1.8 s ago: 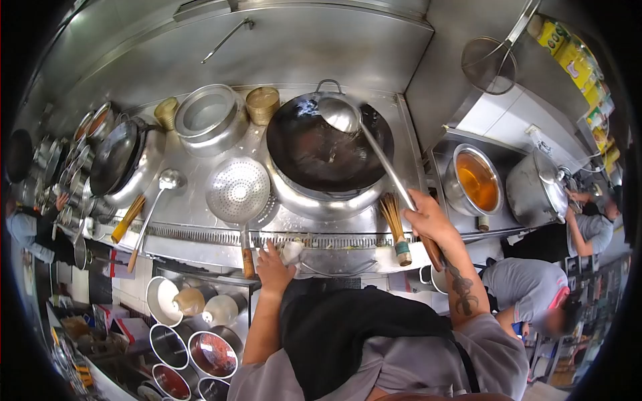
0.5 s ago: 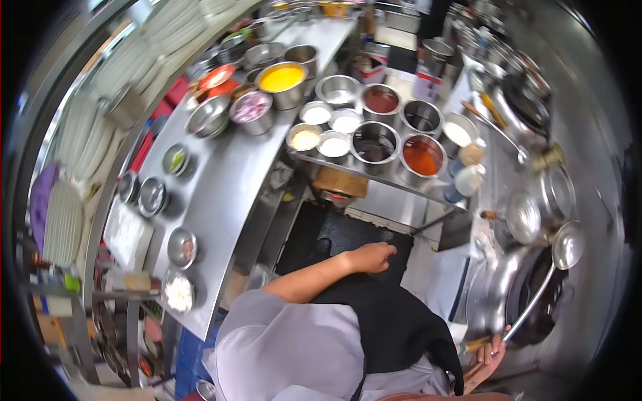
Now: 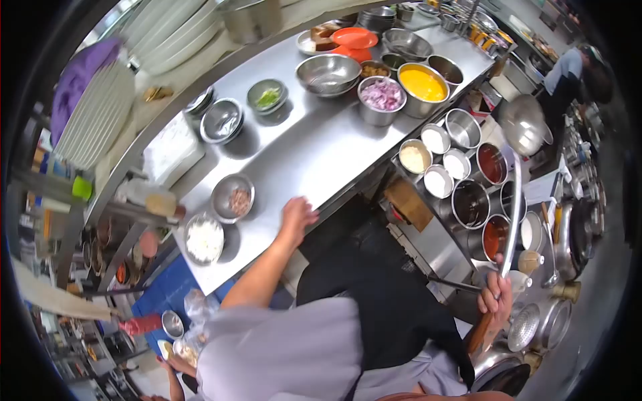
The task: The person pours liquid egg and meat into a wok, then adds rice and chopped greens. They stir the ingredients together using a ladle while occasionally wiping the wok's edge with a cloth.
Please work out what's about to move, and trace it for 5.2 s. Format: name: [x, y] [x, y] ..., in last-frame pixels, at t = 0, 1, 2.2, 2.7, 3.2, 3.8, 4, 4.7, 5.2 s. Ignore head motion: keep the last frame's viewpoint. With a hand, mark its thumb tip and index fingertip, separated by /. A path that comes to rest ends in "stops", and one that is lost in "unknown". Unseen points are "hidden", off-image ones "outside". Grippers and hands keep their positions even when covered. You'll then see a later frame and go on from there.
long steel ladle with wooden handle: [516, 213] [461, 106] [453, 95] [453, 95] [450, 100] [456, 94] [455, 92] [459, 79] [454, 88]
small steel bowl for diced meat: [233, 197] [350, 133] [367, 89] [370, 88] [372, 88] [371, 86] [371, 85] [364, 80] [362, 74]
left hand: [303, 198]/[308, 201] [338, 152]/[335, 154] [352, 99]/[350, 102] unknown
right hand: [503, 277]/[499, 258] [467, 140]/[462, 134] [463, 126]/[458, 122] [464, 126]/[463, 127] [460, 131]/[457, 131] [467, 120]/[461, 117] [468, 118]/[462, 116] [480, 103]/[467, 101] [476, 110]/[462, 108]

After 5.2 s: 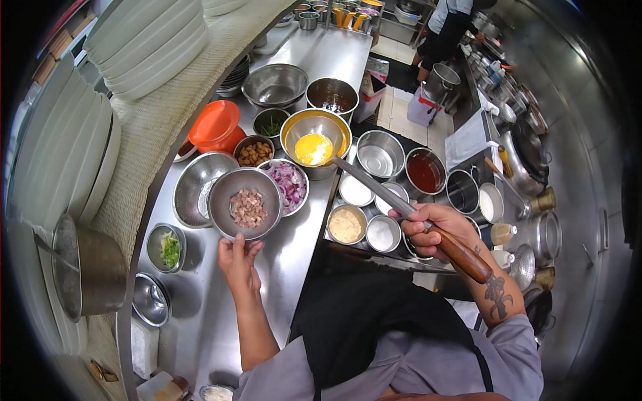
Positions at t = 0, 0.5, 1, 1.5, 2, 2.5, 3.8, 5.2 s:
long steel ladle with wooden handle: [374, 185] [407, 170] [511, 271] [546, 353] [541, 358] [535, 352] [538, 358] [529, 354]
small steel bowl for diced meat: [245, 205] [289, 146] [444, 200] [534, 290] [544, 307] [547, 298] [547, 329] [548, 282]
left hand: [239, 234]/[238, 236] [280, 168]/[277, 172] [431, 202]/[423, 203] [522, 288]/[518, 285] [534, 302]/[531, 298] [538, 292]/[537, 290] [539, 324]/[540, 322] [538, 282]/[535, 283]
right hand: [417, 213]/[396, 214] [465, 224]/[432, 217] [521, 318]/[508, 306] [537, 374]/[535, 364] [534, 371]/[534, 365] [530, 356]/[529, 355] [529, 362]/[528, 362] [510, 372]/[515, 370]

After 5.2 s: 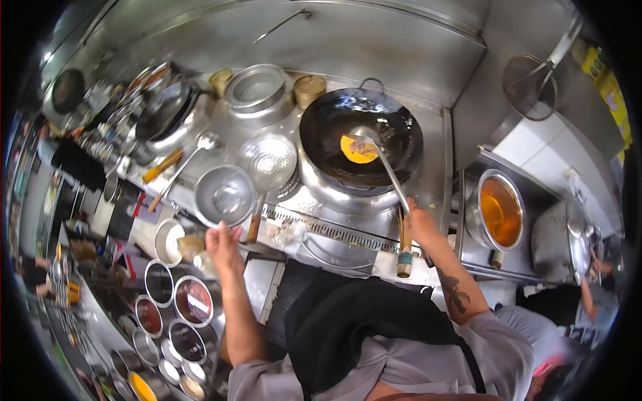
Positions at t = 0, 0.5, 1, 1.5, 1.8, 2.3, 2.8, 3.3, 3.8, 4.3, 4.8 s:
long steel ladle with wooden handle: [390, 173] [392, 178] [387, 163] [390, 202] [401, 192] [403, 178] [389, 171] [395, 178] [405, 177] [379, 171] [383, 179]
small steel bowl for diced meat: [225, 196] outside outside hidden hidden hidden hidden hidden hidden hidden hidden
left hand: [221, 225]/[222, 230] outside outside unknown
right hand: [408, 220]/[412, 202] [414, 211]/[410, 191] [409, 186]/[404, 175] [409, 232]/[403, 217] [415, 227]/[416, 211] [416, 210]/[417, 195] [394, 201]/[393, 200] [400, 212]/[399, 209] [406, 213]/[405, 212] [387, 199]/[385, 201] [394, 212]/[392, 211]

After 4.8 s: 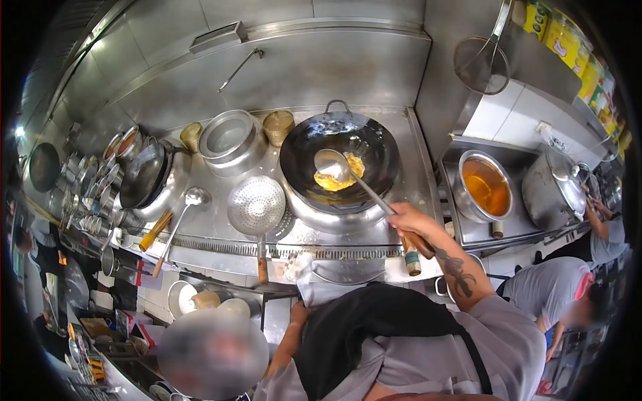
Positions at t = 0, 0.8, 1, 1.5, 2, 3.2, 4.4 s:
long steel ladle with wooden handle: [371, 192] [383, 180] [376, 179] [363, 186] [377, 188] [390, 185] [374, 190]
left hand: [313, 308]/[306, 304] [312, 306]/[306, 299] [311, 307]/[301, 298] [319, 304]/[315, 302] [353, 301]/[347, 296] [400, 300]/[399, 283] [304, 273]/[291, 253]
right hand: [390, 219]/[387, 218] [396, 211]/[397, 204] [383, 203]/[385, 201] [375, 214]/[376, 213] [398, 216]/[396, 211] [407, 211]/[406, 199] [393, 217]/[394, 210]

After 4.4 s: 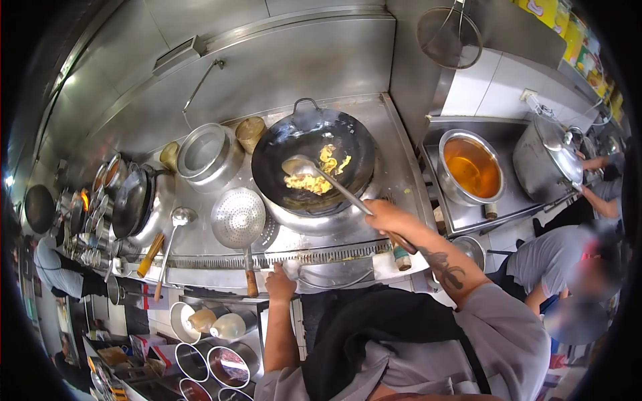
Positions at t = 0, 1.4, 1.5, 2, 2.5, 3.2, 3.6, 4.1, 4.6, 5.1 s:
long steel ladle with wooden handle: [344, 191] [372, 225] [381, 230] [396, 202] [396, 197] [388, 204] [383, 203] [373, 187] [337, 206] [356, 203]
crumpled white cloth: [288, 270] [316, 213] [316, 213] [313, 212] [313, 213] [312, 222] [313, 228] [321, 239] [314, 234] [316, 213]
left hand: [291, 282]/[275, 263] [313, 203]/[320, 201] [315, 203]/[320, 201] [312, 199]/[317, 199] [308, 201]/[317, 200] [300, 212]/[316, 210] [303, 216]/[318, 216] [306, 223]/[319, 222] [295, 224]/[316, 225] [314, 199]/[319, 199]
right hand: [368, 218]/[369, 209] [397, 258]/[395, 248] [406, 264]/[403, 254] [407, 238]/[406, 230] [401, 230]/[402, 218] [390, 233]/[389, 225] [384, 235]/[384, 230] [380, 218]/[380, 215] [363, 231]/[364, 228] [391, 226]/[388, 218]

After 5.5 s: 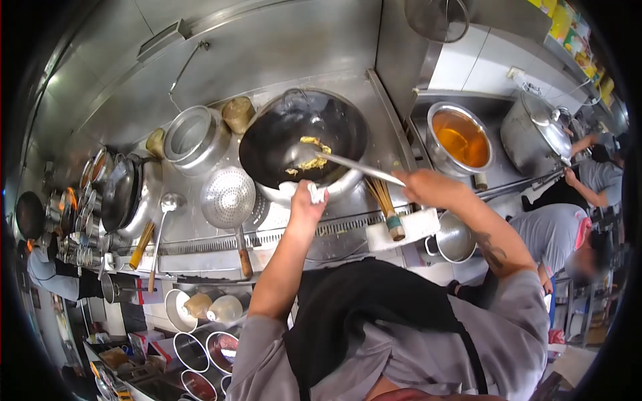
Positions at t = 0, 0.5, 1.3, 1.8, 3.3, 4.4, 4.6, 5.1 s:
long steel ladle with wooden handle: [366, 169] [368, 162] [328, 153] [329, 156] hidden [289, 269] [343, 190] [352, 151]
steel bowl of white rice: outside outside outside outside outside outside outside [277, 275]
crumpled white cloth: [312, 192] [316, 195] [295, 222] [278, 245] [272, 254] [272, 254] [272, 254] hidden
left hand: [308, 180]/[310, 180] [312, 184]/[315, 185] [283, 208]/[292, 208] [281, 254]/[261, 244] outside outside outside [283, 306]/[280, 306]
right hand: [408, 190]/[399, 174] [403, 181]/[398, 173] [347, 181]/[346, 173] [350, 180]/[348, 166] [280, 283]/[261, 272] [308, 293]/[291, 282] [353, 223]/[345, 203] [380, 171]/[375, 155]

